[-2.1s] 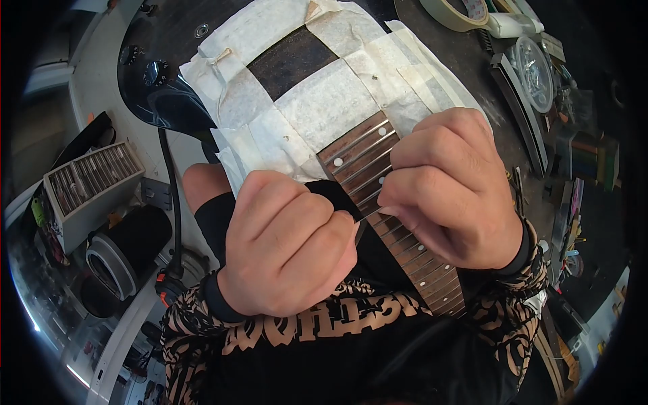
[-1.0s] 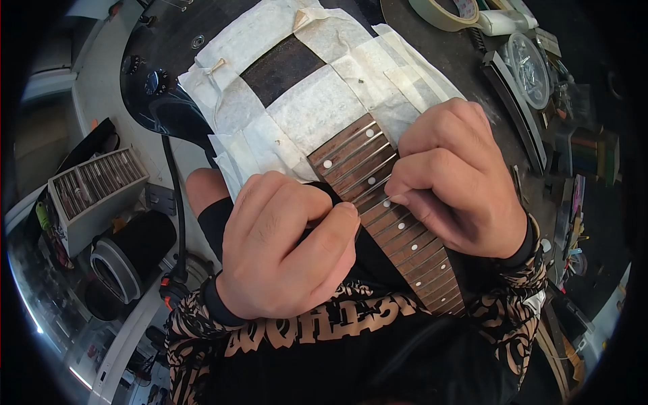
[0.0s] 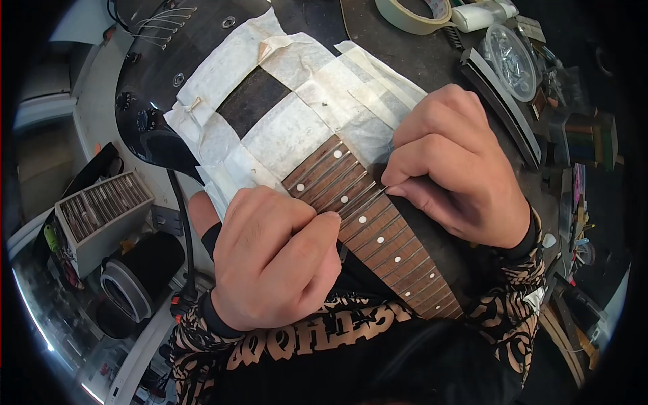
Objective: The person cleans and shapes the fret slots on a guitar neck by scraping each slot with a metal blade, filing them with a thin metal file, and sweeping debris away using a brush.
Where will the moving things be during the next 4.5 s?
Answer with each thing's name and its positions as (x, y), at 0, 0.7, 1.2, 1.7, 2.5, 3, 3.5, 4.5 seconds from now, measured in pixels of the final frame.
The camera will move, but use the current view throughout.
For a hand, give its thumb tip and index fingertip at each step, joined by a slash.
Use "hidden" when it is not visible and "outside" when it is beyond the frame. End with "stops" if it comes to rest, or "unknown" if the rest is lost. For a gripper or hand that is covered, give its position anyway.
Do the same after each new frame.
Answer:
flat metal scraper blade: (362, 206) (365, 199) (368, 197) (370, 193) (381, 200) (379, 196) (384, 199) (381, 192)
left hand: (315, 226)/(334, 217) (327, 217)/(343, 212) (331, 217)/(345, 209) (331, 214)/(349, 209) (348, 222)/(362, 211) (345, 211)/(362, 211) (351, 214)/(367, 211) (347, 207)/(361, 207)
right hand: (397, 191)/(397, 176) (390, 188)/(395, 175) (395, 186)/(396, 176) (396, 179)/(400, 170) (405, 188)/(409, 179) (400, 184)/(407, 177) (404, 183)/(411, 178) (405, 180)/(413, 176)

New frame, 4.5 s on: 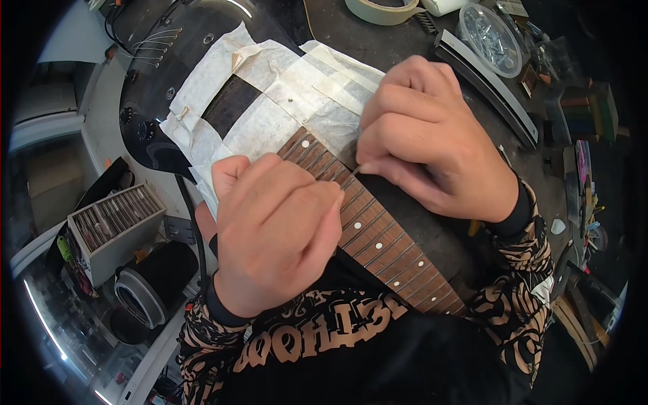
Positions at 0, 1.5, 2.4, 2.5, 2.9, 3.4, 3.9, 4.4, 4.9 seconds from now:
flat metal scraper blade: (349, 177) (339, 185) (335, 194) (327, 182) (305, 310) (352, 271) (364, 281) (368, 274) (368, 274)
yellow-handled paintbrush: (474, 227) (474, 227) (474, 227) (474, 227) (474, 227) (498, 243) (337, 317) (549, 251) (480, 229)
left hand: (319, 195)/(327, 192) (309, 199)/(318, 201) (305, 207)/(315, 207) (303, 204)/(310, 204) (273, 320)/(271, 322) (334, 285)/(331, 278) (357, 298)/(352, 277) (335, 281)/(335, 264) (333, 276)/(332, 266)
right hand: (376, 165)/(378, 158) (363, 178)/(362, 168) (357, 181)/(353, 173) (354, 170)/(348, 163) (508, 188)/(518, 174) (508, 197)/(525, 188) (355, 155)/(477, 107) (564, 192)/(596, 195) (498, 171)/(503, 161)

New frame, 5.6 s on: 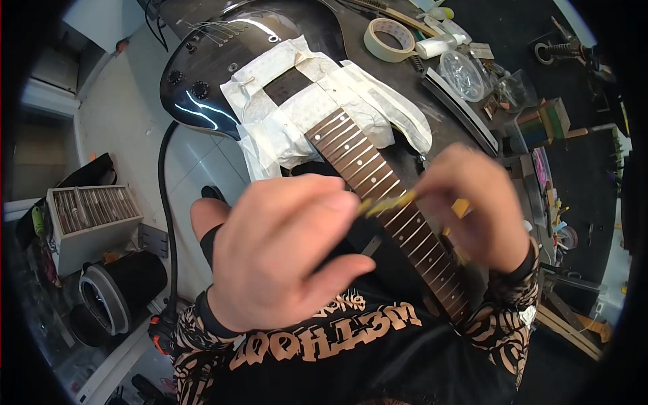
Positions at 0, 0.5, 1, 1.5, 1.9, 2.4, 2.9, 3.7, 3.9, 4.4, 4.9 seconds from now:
thin metal file with yellow-black handle: (390, 204) (351, 203) (318, 193) (314, 198) (314, 198) (307, 204) (306, 204) (325, 185) (316, 193) (336, 176) (320, 190)
left hand: (358, 248)/(347, 199) (322, 227)/(343, 200) (288, 220)/(311, 189) (286, 230)/(308, 198) (283, 231)/(307, 198) (279, 234)/(301, 203) (282, 232)/(301, 200) (292, 219)/(315, 186) (293, 219)/(314, 186) (298, 212)/(325, 177) (290, 216)/(317, 182)
right hand: (426, 203)/(420, 188) (364, 213)/(366, 190) (384, 167)/(396, 150) (374, 163)/(384, 148) (374, 162)/(384, 149) (374, 159)/(383, 148) (375, 159)/(383, 148) (376, 159)/(385, 148) (378, 159)/(385, 148) (380, 160)/(386, 147) (388, 147)/(385, 132)

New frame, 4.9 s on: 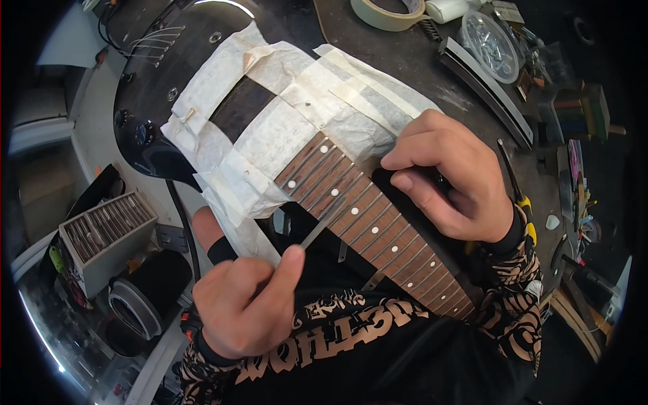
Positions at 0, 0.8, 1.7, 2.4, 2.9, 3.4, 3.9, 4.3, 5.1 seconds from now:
thin metal file with yellow-black handle: (308, 241) (289, 262) (283, 259) (294, 257) (286, 263) (298, 253) (307, 243) (325, 224) (273, 284)
left hand: (277, 273)/(300, 245) (262, 292)/(277, 270) (264, 275)/(267, 257) (271, 285)/(282, 260) (265, 288)/(274, 267) (272, 285)/(285, 259) (276, 279)/(298, 245) (284, 263)/(310, 232) (251, 303)/(258, 292)
right hand: (394, 180)/(388, 168) (406, 165)/(390, 150) (395, 186)/(381, 172) (397, 182)/(383, 170) (396, 181)/(382, 169) (396, 180)/(382, 169) (400, 176)/(385, 163) (405, 170)/(386, 149) (426, 157)/(421, 122)

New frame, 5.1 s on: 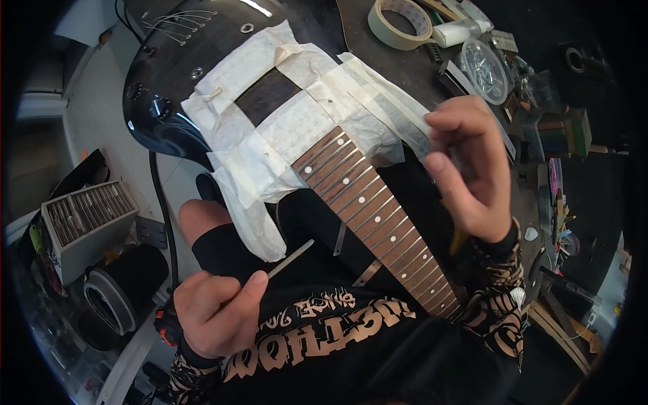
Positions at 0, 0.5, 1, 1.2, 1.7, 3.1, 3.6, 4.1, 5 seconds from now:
flat metal scraper blade: (368, 273) (368, 273) (368, 273) (368, 273) (368, 273) (368, 273) (376, 265) (260, 308) (354, 189)
yellow-handled paintbrush: (458, 239) (460, 222) (428, 264) (515, 223) (562, 239) (482, 228) stops
thin metal file with yellow-black handle: (273, 271) (236, 293) (221, 282) (212, 288) (215, 287) (491, 163) (490, 181) (493, 177) (500, 167)
left hand: (247, 291)/(261, 278) (230, 299)/(224, 288) (224, 290)/(219, 279) (219, 295)/(214, 285) (215, 296)/(211, 279) (413, 357)/(417, 346) (364, 278)/(346, 279) (246, 324)/(241, 323) (331, 212)/(338, 200)
right hand: (428, 157)/(427, 127) (459, 223)/(476, 209) (489, 176)/(504, 143) (545, 145)/(564, 113) (545, 165)/(593, 146) (493, 175)/(498, 169) (485, 181)/(491, 169) (484, 180)/(490, 164) (384, 180)/(379, 166)

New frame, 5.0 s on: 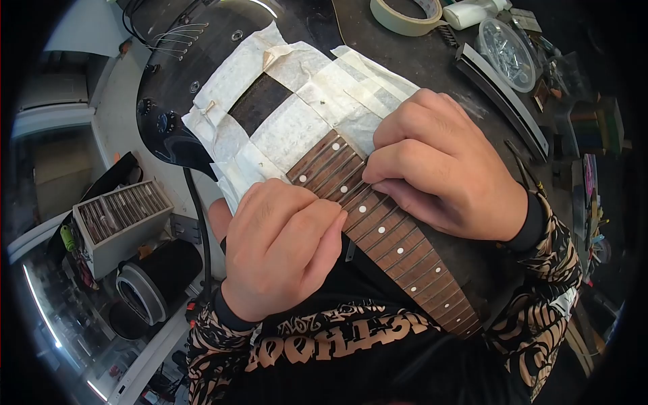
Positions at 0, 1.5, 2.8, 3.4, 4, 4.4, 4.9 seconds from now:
flat metal scraper blade: (355, 196) (365, 200) (350, 207) (334, 174) (354, 172) stops
left hand: (332, 220)/(333, 210) (330, 225)/(343, 209) (318, 228)/(324, 221) (296, 201)/(299, 195) (323, 203)/(330, 186) (326, 198)/(339, 176) (328, 200)/(342, 179)
right hand: (390, 185)/(374, 173) (388, 187)/(391, 175) (374, 196)/(371, 186) (402, 146)/(394, 117) (383, 161)/(384, 148) (382, 159)/(383, 146) (385, 163)/(390, 152)

